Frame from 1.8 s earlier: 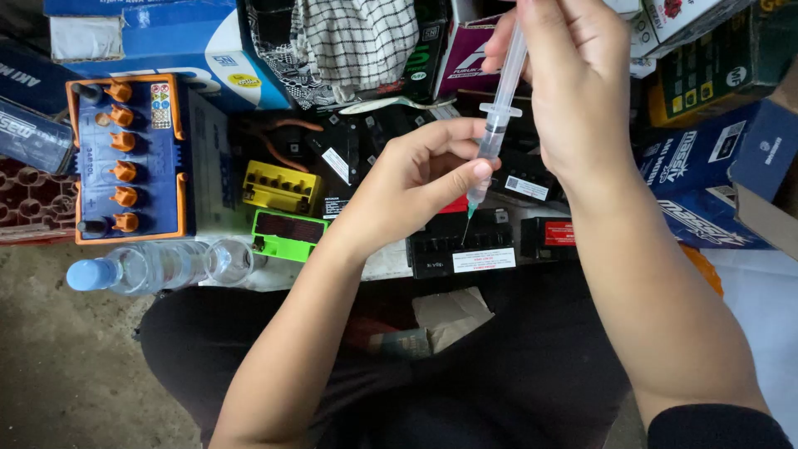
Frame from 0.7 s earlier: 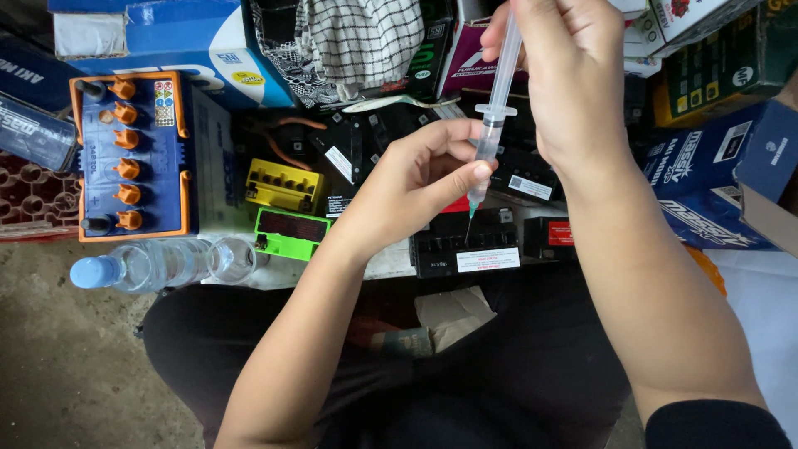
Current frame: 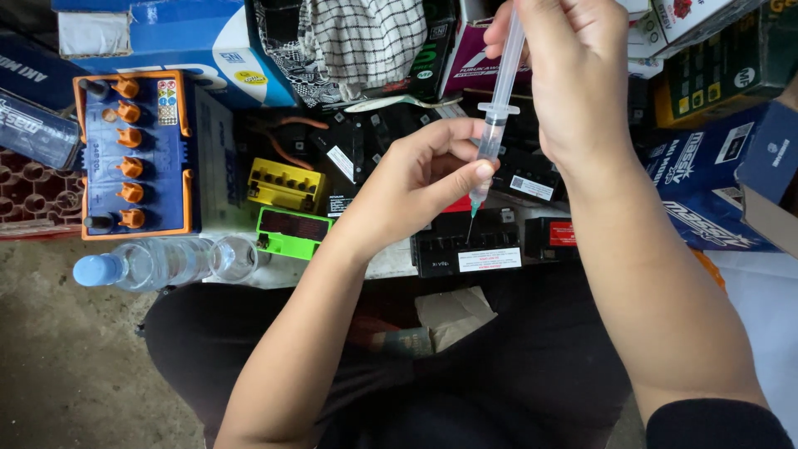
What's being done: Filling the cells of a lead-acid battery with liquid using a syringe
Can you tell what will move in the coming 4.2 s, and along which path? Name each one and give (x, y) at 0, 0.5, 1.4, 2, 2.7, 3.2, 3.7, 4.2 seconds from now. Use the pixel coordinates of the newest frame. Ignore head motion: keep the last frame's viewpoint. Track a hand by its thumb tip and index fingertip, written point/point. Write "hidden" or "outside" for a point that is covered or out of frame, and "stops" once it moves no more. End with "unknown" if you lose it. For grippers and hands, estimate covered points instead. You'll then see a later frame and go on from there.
clear syringe with green needle hub: (494, 127) (494, 127) (599, 153) (585, 236) (565, 244) (562, 266) (532, 321) (537, 337)
left hand: (484, 174)/(492, 134) (484, 173)/(492, 133) (478, 186)/(479, 110) (418, 275)/(415, 250) (463, 309)/(434, 217) (466, 298)/(436, 229) (516, 321)/(522, 302) (537, 307)/(559, 296)
right hand: outside/(497, 15) outside/(497, 9) (647, 100)/(610, 100) (630, 241)/(613, 225) (599, 259)/(586, 237) (606, 286)/(595, 266) (562, 348)/(555, 324) outside/(543, 354)

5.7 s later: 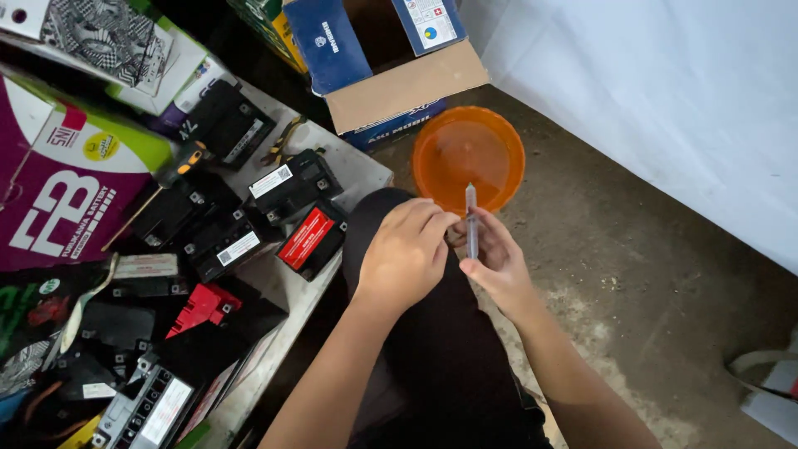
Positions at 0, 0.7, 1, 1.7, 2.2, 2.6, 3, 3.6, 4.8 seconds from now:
clear syringe with green needle hub: (473, 224) (468, 223) (466, 221) (464, 218) (461, 215) (460, 213) (459, 210) stops
right hand: (455, 265)/(474, 209) (450, 263)/(466, 209) (450, 260)/(466, 211) (451, 252)/(464, 209) (445, 244)/(457, 205) (447, 239)/(455, 204) (448, 235)/(457, 201) (444, 228)/(460, 202) (448, 223)/(455, 201)

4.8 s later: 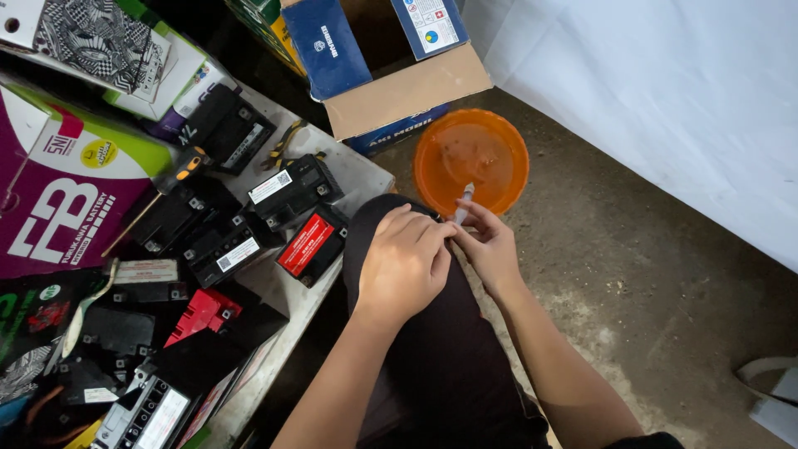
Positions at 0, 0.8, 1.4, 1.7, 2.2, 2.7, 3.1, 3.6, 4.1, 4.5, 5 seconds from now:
clear syringe with green needle hub: (463, 208) (463, 206) (464, 205) (464, 204) (465, 203) (468, 202) (480, 185) (375, 202) (13, 359) (2, 369) (12, 372)
left hand: (439, 236)/(453, 228) (439, 237)/(452, 228) (438, 239)/(451, 230) (439, 241)/(452, 229) (441, 240)/(452, 231) (441, 244)/(453, 233) (442, 277)/(449, 266) (392, 441)/(394, 418) outside outside/(43, 367) outside/(58, 351)
right hand: (451, 226)/(457, 203) (451, 224)/(459, 203) (450, 225)/(458, 204) (451, 224)/(458, 205) (451, 224)/(457, 206) (454, 220)/(462, 207) (468, 211)/(485, 193) (416, 194)/(394, 162) outside outside outside

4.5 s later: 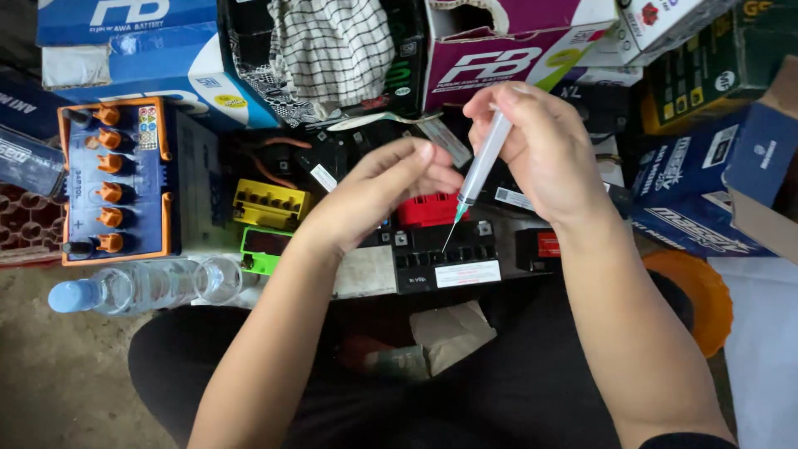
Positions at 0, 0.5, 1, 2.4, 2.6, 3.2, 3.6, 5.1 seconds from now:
left hand: (423, 149)/(449, 164) (466, 172)/(498, 183) (466, 182)/(492, 177) (464, 180)/(490, 179) (463, 181)/(489, 178) (463, 181)/(489, 179) (461, 183)/(487, 180) (464, 177)/(495, 169)
right hand: (509, 95)/(473, 109) (503, 107)/(470, 124) (493, 111)/(463, 116) (488, 99)/(458, 103) (487, 99)/(457, 102) (487, 93)/(459, 100) (487, 94)/(456, 97) (474, 116)/(471, 78)

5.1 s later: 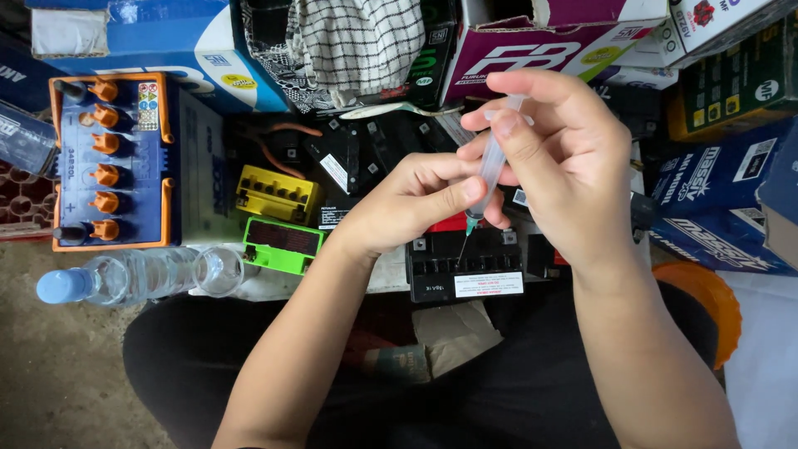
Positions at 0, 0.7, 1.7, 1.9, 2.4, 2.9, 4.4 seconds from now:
clear syringe with green needle hub: (490, 168) (488, 171) (483, 178) (482, 179) (485, 174) (491, 172) (564, 157)
left hand: (481, 187)/(514, 180) (480, 191)/(510, 182) (476, 206)/(504, 194) (476, 210)/(502, 197) (478, 207)/(505, 196) (478, 209)/(507, 196) (433, 309)/(432, 233)
right hand: (499, 123)/(499, 81) (496, 127)/(494, 87) (499, 144)/(523, 77) (500, 145)/(529, 78) (502, 134)/(539, 67) (508, 131)/(536, 68) (635, 99)/(573, 117)

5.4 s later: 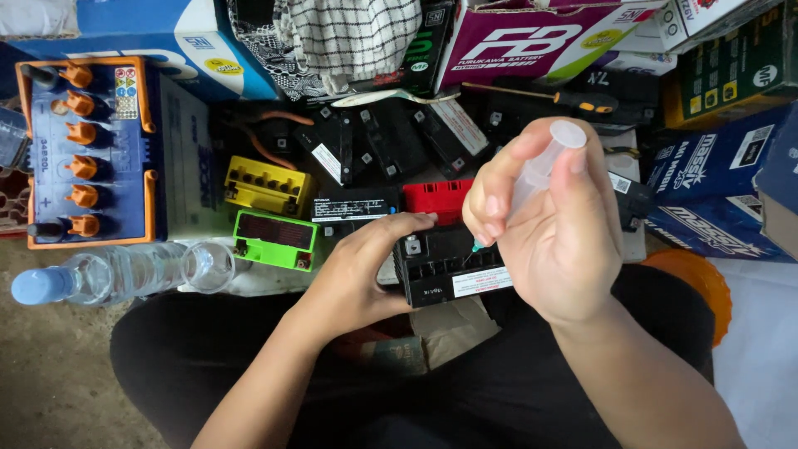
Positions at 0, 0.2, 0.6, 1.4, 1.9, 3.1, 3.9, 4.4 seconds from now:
clear syringe with green needle hub: (529, 182) (530, 182) (537, 180) (542, 177) (548, 171) (558, 156) (626, 161) (640, 174)
small black battery with open cells and white label: (455, 264) (455, 264) (456, 264) (455, 263) (456, 263) (456, 262) (451, 255) (445, 248)
left hand: (415, 309)/(425, 222) (418, 308)/(426, 222) (420, 304)/(425, 222) (417, 307)/(425, 222) (417, 309)/(425, 222) (422, 304)/(425, 223) (429, 300)/(418, 218) (427, 295)/(412, 214)
right hand: (575, 156)/(524, 149) (576, 154)/(524, 159) (586, 151)/(530, 168) (595, 144)/(532, 169) (602, 131)/(535, 166) (624, 111)/(552, 163) (780, 126)/(632, 178) outside/(663, 193)

